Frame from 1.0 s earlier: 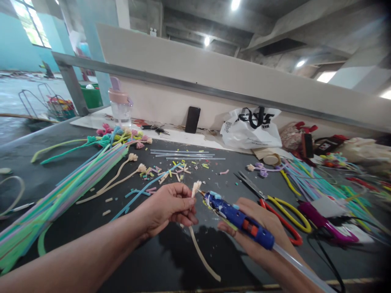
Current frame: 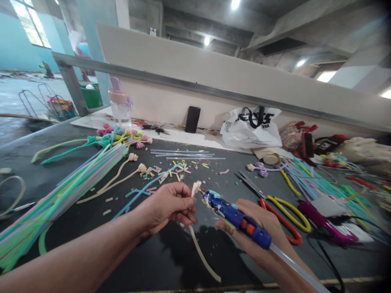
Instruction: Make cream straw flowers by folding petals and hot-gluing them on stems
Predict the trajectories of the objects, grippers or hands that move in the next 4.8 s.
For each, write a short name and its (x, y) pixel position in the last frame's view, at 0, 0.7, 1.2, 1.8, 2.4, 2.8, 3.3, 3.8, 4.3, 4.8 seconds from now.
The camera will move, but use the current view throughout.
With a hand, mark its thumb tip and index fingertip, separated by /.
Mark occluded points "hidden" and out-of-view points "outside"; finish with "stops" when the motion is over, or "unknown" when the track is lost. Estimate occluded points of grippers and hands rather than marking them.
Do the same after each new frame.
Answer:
blue hot glue gun: (236, 217) (233, 217) (236, 213) (228, 217) (244, 208) (232, 207) (220, 199) stops
cream flower stem: (192, 231) (192, 232) (193, 232) (192, 228) (192, 230) (188, 217) (185, 230) (187, 237) (188, 250) (185, 257)
short cream petal piece: hidden hidden hidden (191, 220) (191, 220) (191, 220) (190, 220) (215, 205) (216, 212) (211, 227)
left hand: (199, 201)/(192, 201) (200, 200)/(193, 202) (200, 201)/(193, 203) (196, 197)/(190, 200) (197, 196)/(190, 199) (191, 186)/(186, 190) (193, 198)/(189, 199) (198, 208)/(193, 208) (204, 221)/(199, 224) (200, 233)/(197, 233)
right hand: (221, 221)/(238, 230) (217, 222)/(235, 230) (218, 218)/(236, 227) (216, 220)/(227, 223) (225, 213)/(240, 218) (246, 218)/(236, 210) (198, 220)/(194, 219) (222, 206)/(219, 212) (228, 209)/(220, 216) (222, 219)/(213, 227)

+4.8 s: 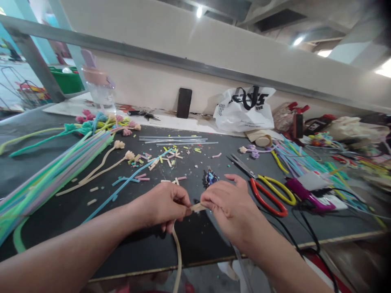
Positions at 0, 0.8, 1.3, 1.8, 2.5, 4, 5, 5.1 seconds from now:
cream flower stem: (175, 237) (175, 237) (177, 235) (177, 235) (176, 232) (187, 219) stops
left hand: (191, 213)/(188, 214) (191, 211)/(188, 213) (191, 207)/(188, 212) (191, 207)/(188, 212) (189, 204)/(186, 209) (199, 196)/(189, 198) stops
right hand: (212, 199)/(204, 207) (211, 202)/(202, 211) (212, 205)/(203, 214) (208, 201)/(203, 214) (201, 207)/(195, 205) (194, 205)/(196, 200) (179, 235)/(169, 255) (174, 251)/(162, 270)

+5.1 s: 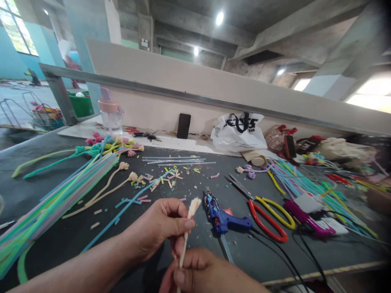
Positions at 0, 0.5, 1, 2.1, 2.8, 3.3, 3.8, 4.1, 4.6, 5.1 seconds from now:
cream flower stem: (185, 243) (180, 248) (178, 260) (169, 252) (151, 229) (147, 216) (145, 215) (148, 214) (147, 221) (152, 225)
left hand: (195, 222)/(185, 223) (193, 224)/(187, 231) (189, 229)/(190, 239) (200, 232)/(194, 239) (182, 194)/(176, 201) (170, 178)/(167, 185) (173, 181)/(168, 188) (174, 182)/(170, 188) (178, 187)/(172, 193) (182, 193)/(174, 201)
right hand: (173, 277)/outside (207, 219)/(202, 208) (200, 221)/(198, 215) (197, 222)/(198, 220) (216, 197)/(213, 187) (193, 211)/(189, 216) (176, 225)/(171, 229) (181, 221)/(173, 227) (224, 205)/(212, 196) (243, 230)/(223, 209)

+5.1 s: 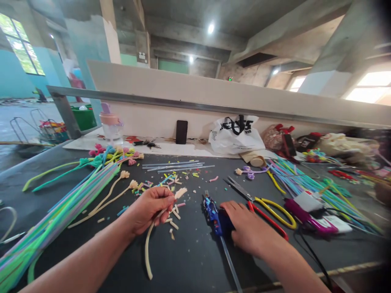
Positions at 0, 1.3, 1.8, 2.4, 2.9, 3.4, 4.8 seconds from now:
blue hot glue gun: (214, 216) (211, 227) (211, 227) (211, 227) (218, 212) (216, 216) (209, 200)
cream flower stem: (150, 230) (146, 238) (146, 238) (146, 238) (148, 233) (148, 228) (152, 240)
left hand: (178, 197)/(171, 205) (178, 201)/(174, 207) (179, 201)/(175, 207) (179, 202)/(175, 207) (177, 197)/(172, 204) (175, 195)/(170, 202) (185, 216)/(180, 218)
right hand: (241, 231)/(221, 211) (212, 229)/(212, 228) (212, 228)/(214, 230) (214, 232)/(214, 230) (220, 219)/(219, 217) (240, 226)/(220, 207) (212, 207)/(208, 211)

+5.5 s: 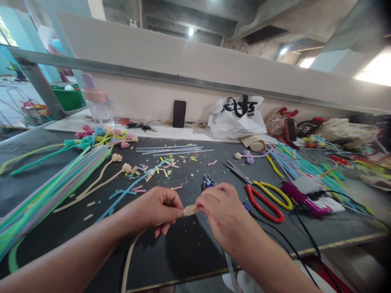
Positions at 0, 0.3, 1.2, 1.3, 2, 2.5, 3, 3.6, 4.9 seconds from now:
blue hot glue gun: (209, 183) (209, 183) (209, 183) (209, 183) (209, 183) (209, 183) (209, 183) (209, 183) (215, 198)
cream flower stem: (141, 234) (140, 235) (140, 235) (140, 234) (142, 233) (137, 239) (137, 239) (139, 238) (164, 235)
right hand: (209, 209)/(198, 215) (207, 213)/(195, 217) (205, 214)/(194, 219) (206, 214)/(194, 218) (206, 196)/(200, 203) (196, 206)/(193, 201) (195, 205)/(192, 202) (192, 201)/(191, 198) (229, 207)/(213, 186)

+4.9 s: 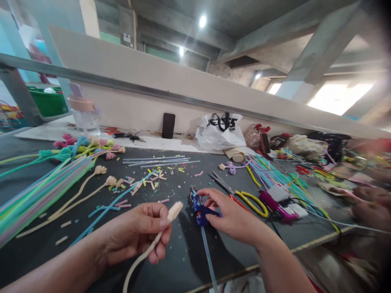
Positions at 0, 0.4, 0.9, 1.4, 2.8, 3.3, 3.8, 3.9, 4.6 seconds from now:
blue hot glue gun: (200, 209) (200, 209) (209, 197) (199, 218) (196, 220) (196, 218) (203, 209) (201, 211) (205, 207)
cream flower stem: (148, 251) (152, 249) (152, 239) (143, 230) (143, 233) (144, 233) (145, 232) (145, 232) (140, 221)
left hand: (171, 221)/(165, 225) (169, 217)/(165, 219) (170, 209)/(163, 210) (166, 201)/(157, 207) (168, 204)/(157, 209) (167, 205)/(158, 208) (168, 204)/(159, 208) (169, 204)/(160, 208) (161, 192)/(156, 197)
right hand: (212, 217)/(198, 197) (220, 223)/(206, 207) (209, 206)/(206, 198) (198, 226)/(197, 224) (194, 226)/(202, 229) (195, 224)/(203, 228) (196, 214)/(206, 223) (195, 217)/(204, 225) (215, 215)/(211, 211)

